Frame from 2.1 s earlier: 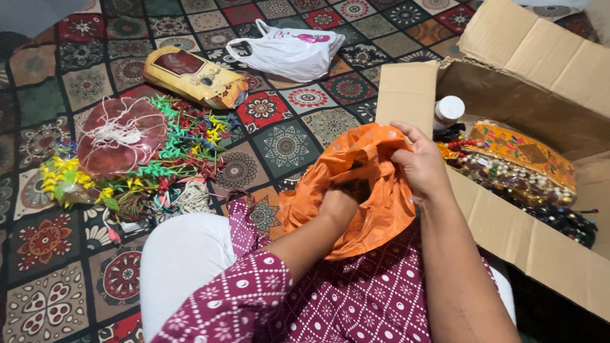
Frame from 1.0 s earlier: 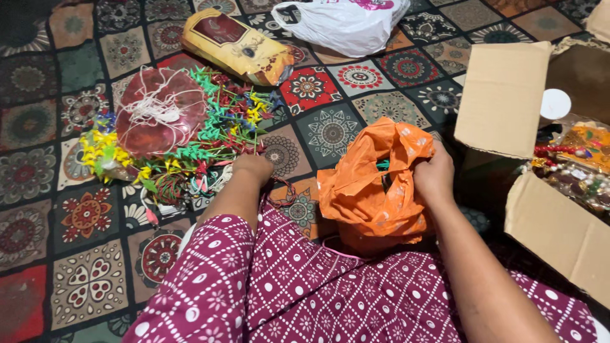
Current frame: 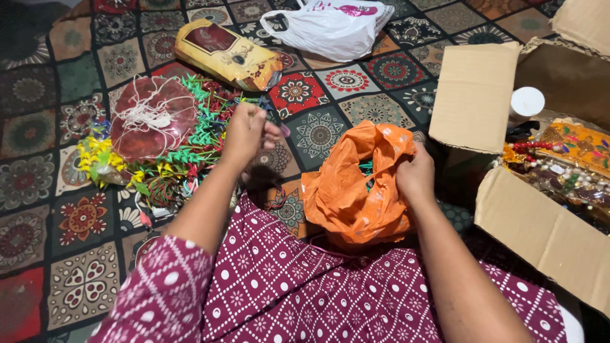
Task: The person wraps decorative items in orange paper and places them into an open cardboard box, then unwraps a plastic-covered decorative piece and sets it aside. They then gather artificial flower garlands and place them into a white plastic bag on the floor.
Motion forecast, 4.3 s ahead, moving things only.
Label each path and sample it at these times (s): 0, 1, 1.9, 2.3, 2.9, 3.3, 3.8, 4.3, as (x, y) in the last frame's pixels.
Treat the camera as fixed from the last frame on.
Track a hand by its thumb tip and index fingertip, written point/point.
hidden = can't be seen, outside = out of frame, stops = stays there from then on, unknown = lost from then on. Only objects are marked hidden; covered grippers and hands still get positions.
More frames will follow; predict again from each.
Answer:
orange patterned plastic bag: (359, 184) (358, 189) (374, 181) (350, 146) (337, 151) (351, 165) (346, 147) (346, 141)
short pink cord: (278, 129) (374, 171) hidden hidden hidden hidden hidden hidden
long pink cord: (335, 253) (335, 253) (335, 253) (335, 253) (335, 253) (335, 253) (335, 253) (325, 243)
left hand: (264, 113)/(265, 117) (388, 184)/(382, 180) (330, 187)/(314, 172) (294, 121)/(298, 115) (322, 137)/(333, 127) (317, 122)/(319, 111) (340, 153)/(326, 119) (301, 114)/(302, 111)
right hand: (401, 156)/(398, 141) (393, 148)/(384, 142) (430, 132)/(430, 111) (440, 127)/(443, 98) (359, 199)/(360, 145) (386, 164)/(392, 139) (358, 170)/(371, 144) (340, 252)/(339, 244)

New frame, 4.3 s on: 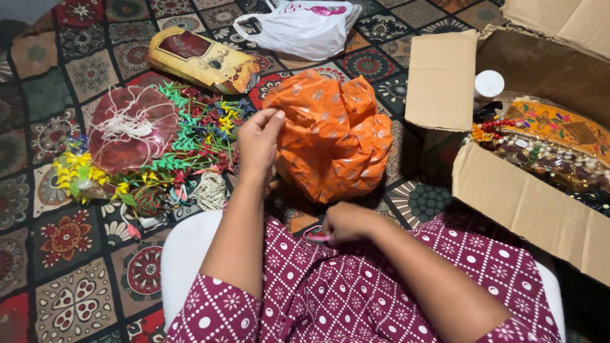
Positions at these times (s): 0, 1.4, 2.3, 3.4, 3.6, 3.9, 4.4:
orange patterned plastic bag: (329, 136) (327, 139) (333, 152) (334, 171) (324, 168) (312, 178) (309, 181)
long pink cord: (317, 237) outside hidden hidden hidden hidden hidden
left hand: (283, 114)/(283, 111) (331, 131)/(274, 84) (345, 149)/(278, 85) (338, 155)/(335, 122) (330, 215)/(346, 139) (333, 198)/(324, 165) (325, 191)/(319, 173)
right hand: (333, 245)/(331, 238) outside (306, 161)/(301, 157) (353, 148)/(344, 143) (352, 159)/(338, 153) (333, 168)/(342, 143) (324, 202)/(330, 178)

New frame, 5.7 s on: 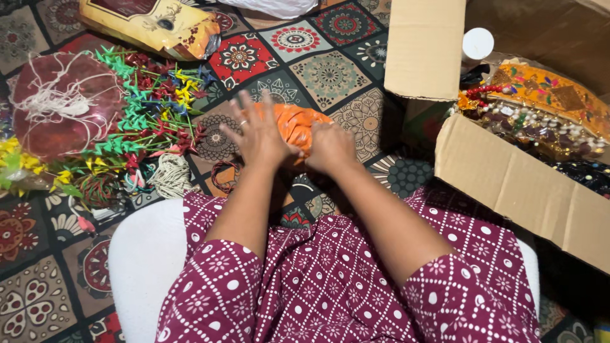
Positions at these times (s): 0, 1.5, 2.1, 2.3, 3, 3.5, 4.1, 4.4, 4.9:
orange patterned plastic bag: (294, 131) (316, 119) (474, 86) outside (491, 81) (488, 135) (482, 132) (484, 120) (477, 118)
left hand: (299, 154)/(262, 94) (291, 96)/(312, 94) (429, 52)/(429, 43) (460, 70)/(448, 29) (407, 133)/(417, 77) (406, 129)/(425, 76) (405, 125)/(423, 75) (409, 118)/(423, 70) (406, 124)/(424, 71)
right hand: (308, 156)/(317, 130) (336, 124)/(351, 90) (455, 98)/(437, 65) (578, 55)/(554, 34) (474, 121)/(468, 88) (477, 142)/(447, 124) (455, 123)/(449, 82) (427, 157)/(412, 117) (412, 155)/(412, 115)

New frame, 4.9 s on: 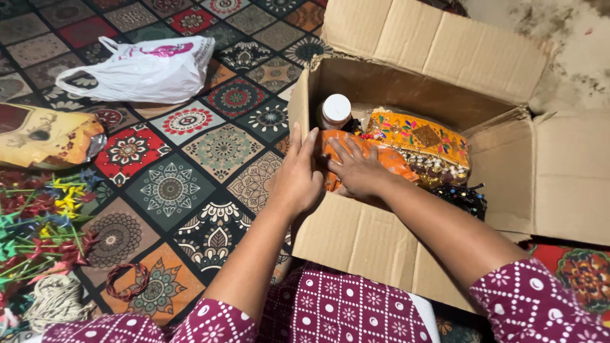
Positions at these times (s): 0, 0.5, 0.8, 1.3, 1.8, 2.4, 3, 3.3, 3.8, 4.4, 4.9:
orange patterned plastic bag: (365, 160) (356, 165) (283, 183) stops
open cardboard box: (419, 157) (419, 157) (419, 157) (417, 151) (381, 149) (333, 149) (344, 135) (344, 144) (352, 147) stops
yellow foil pouch: (42, 136) (42, 136) (42, 136) (42, 136) (42, 136) (42, 136) (42, 136) (42, 136) (42, 136) (46, 135) (76, 165)
left hand: (313, 175)/(314, 126) (319, 164)/(300, 121) (297, 155)/(268, 121) (268, 184)/(254, 167) (225, 172)/(202, 148) (204, 181)/(183, 174) (224, 172)/(234, 176) (234, 182)/(243, 185) (71, 173)/(54, 166) (69, 175)/(36, 181) (76, 172)/(55, 186)
right hand: (335, 197)/(326, 160) (346, 173)/(349, 134) (339, 229)/(333, 162) (301, 162)/(311, 156) (243, 164)/(269, 161) (202, 199)/(225, 196) (251, 200)/(234, 164) (244, 208)/(230, 167) (148, 197)/(131, 172) (121, 176)/(112, 164) (173, 214)/(170, 216)

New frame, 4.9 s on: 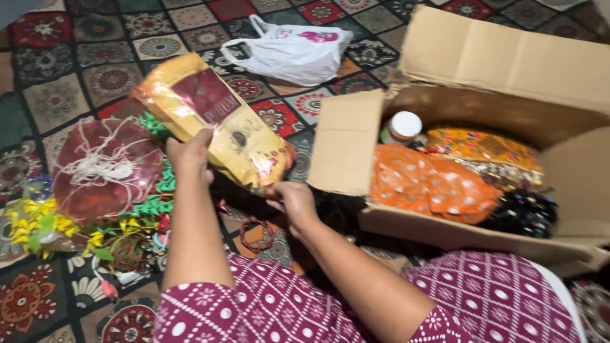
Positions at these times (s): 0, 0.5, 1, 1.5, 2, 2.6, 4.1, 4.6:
yellow foil pouch: (217, 122) (278, 103) (310, 150) (310, 191) (316, 194) (264, 188) (312, 152) (299, 154)
left hand: (211, 128)/(187, 136) (250, 154)/(238, 114) (319, 205)/(289, 143) (283, 189)/(269, 136) (280, 198)/(279, 138) (295, 177)/(318, 133) (293, 161)/(280, 145) (301, 181)/(285, 152)
right hand: (275, 185)/(270, 186) (284, 139)/(274, 136) (334, 147)/(326, 134) (350, 184)/(344, 150) (340, 188)/(346, 161) (299, 206)/(301, 201) (351, 176)/(340, 164) (345, 174)/(343, 150)

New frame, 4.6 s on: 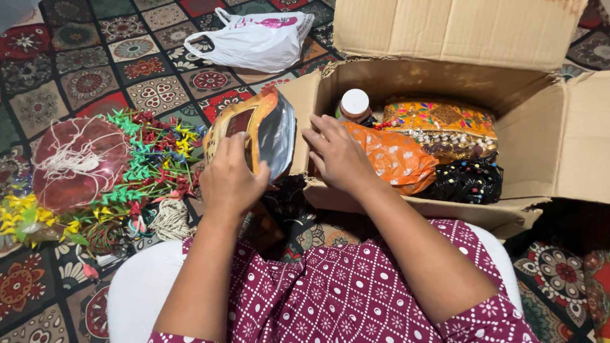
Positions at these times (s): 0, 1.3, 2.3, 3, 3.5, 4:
plastic-wrapped embroidered beaded decoration: (440, 128) (440, 128) (435, 120) (436, 127) (431, 104) (448, 95)
left hand: (264, 163)/(244, 136) (236, 148)/(230, 147) (237, 147)/(231, 146) (244, 147)/(238, 147) (238, 146)/(235, 146) (238, 144)/(234, 144)
right hand: (311, 154)/(306, 131) (324, 152)/(320, 123) (465, 112)/(440, 129) (443, 108)/(435, 128) (471, 108)/(441, 108) (486, 106)/(455, 90)

